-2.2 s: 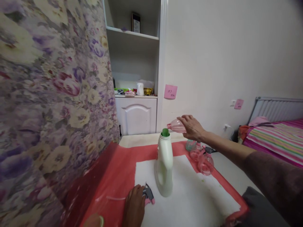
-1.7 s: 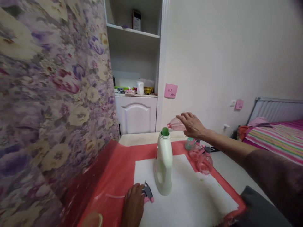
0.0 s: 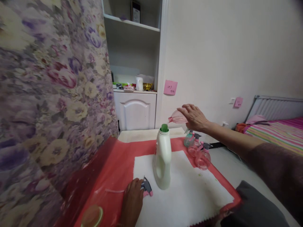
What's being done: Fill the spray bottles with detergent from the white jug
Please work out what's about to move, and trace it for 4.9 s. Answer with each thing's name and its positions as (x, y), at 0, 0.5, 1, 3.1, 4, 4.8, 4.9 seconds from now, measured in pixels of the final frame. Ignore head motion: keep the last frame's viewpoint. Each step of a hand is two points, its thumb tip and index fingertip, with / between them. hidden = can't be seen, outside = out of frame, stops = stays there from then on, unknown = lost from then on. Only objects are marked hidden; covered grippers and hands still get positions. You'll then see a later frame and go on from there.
clear pink spray bottle body: (179, 117) (179, 117) (178, 118) (171, 119) (170, 120) (174, 123) (177, 124)
right hand: (190, 120)/(178, 110) (190, 120)/(178, 110) (189, 120)/(177, 110) (179, 118)/(167, 114) (175, 120)/(165, 116) (184, 123)/(170, 117) (186, 127)/(175, 116)

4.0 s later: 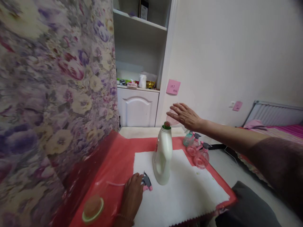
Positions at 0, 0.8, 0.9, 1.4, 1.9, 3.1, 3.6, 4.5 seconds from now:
clear pink spray bottle body: (173, 117) (177, 121) (179, 122) (198, 173) (197, 176) (198, 178) (198, 178) (199, 180)
grey and pink spray head with tube: (146, 181) (146, 179) (146, 179) (147, 177) (148, 171) (202, 142) (202, 140) (201, 158)
left hand: (139, 184)/(144, 177) (139, 181)/(143, 175) (138, 181)/(143, 175) (143, 179)/(145, 175) (147, 175)/(145, 172) (209, 147)/(198, 141) (209, 145)/(198, 138) (205, 164)/(198, 160)
right hand: (178, 118)/(168, 114) (186, 121)/(173, 115) (188, 125)/(178, 114) (200, 181)/(201, 164) (199, 186)/(199, 167) (200, 191)/(199, 168) stops

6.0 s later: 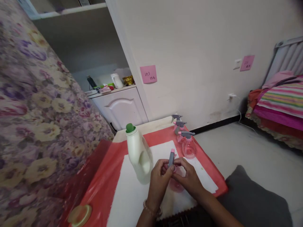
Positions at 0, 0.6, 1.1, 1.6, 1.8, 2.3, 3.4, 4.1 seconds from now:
right hand: (172, 173)/(172, 167) (179, 191)/(176, 164) (179, 187)/(175, 166) (176, 174)/(174, 165) (174, 170)/(173, 165) stops

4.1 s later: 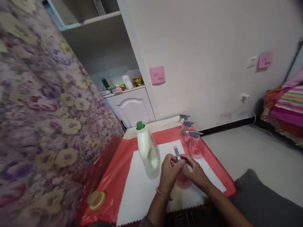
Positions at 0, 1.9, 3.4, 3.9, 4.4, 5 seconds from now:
clear pink spray bottle body: (183, 177) (183, 178) hidden hidden (124, 144) (124, 144)
grey and pink spray head with tube: (178, 156) (177, 161) hidden hidden (115, 134) (115, 134)
left hand: (182, 161)/(177, 163) (187, 186)/(177, 164) unknown
right hand: (179, 168)/(180, 160) (182, 186)/(181, 164) unknown

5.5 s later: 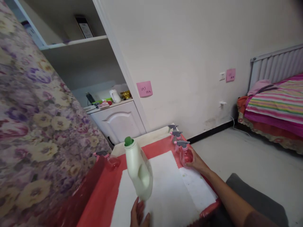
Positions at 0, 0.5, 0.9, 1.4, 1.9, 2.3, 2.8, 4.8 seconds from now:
clear pink spray bottle body: (189, 157) (191, 157) (172, 192) (171, 196) (170, 197) (170, 201) (170, 200) (170, 193)
grey and pink spray head with tube: (187, 142) (192, 140) (168, 170) (162, 181) (162, 180) (163, 182) (162, 182) hidden

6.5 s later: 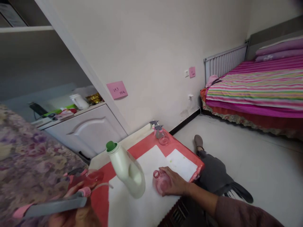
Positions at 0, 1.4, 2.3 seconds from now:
clear pink spray bottle body: (161, 182) (135, 142) (122, 138)
grey and pink spray head with tube: (54, 207) (127, 200) (129, 200)
left hand: (93, 191)/(81, 186) (118, 218)/(124, 203) (119, 219)/(129, 204)
right hand: (164, 198)/(159, 169) (138, 148)/(132, 134) (132, 140)/(116, 134)

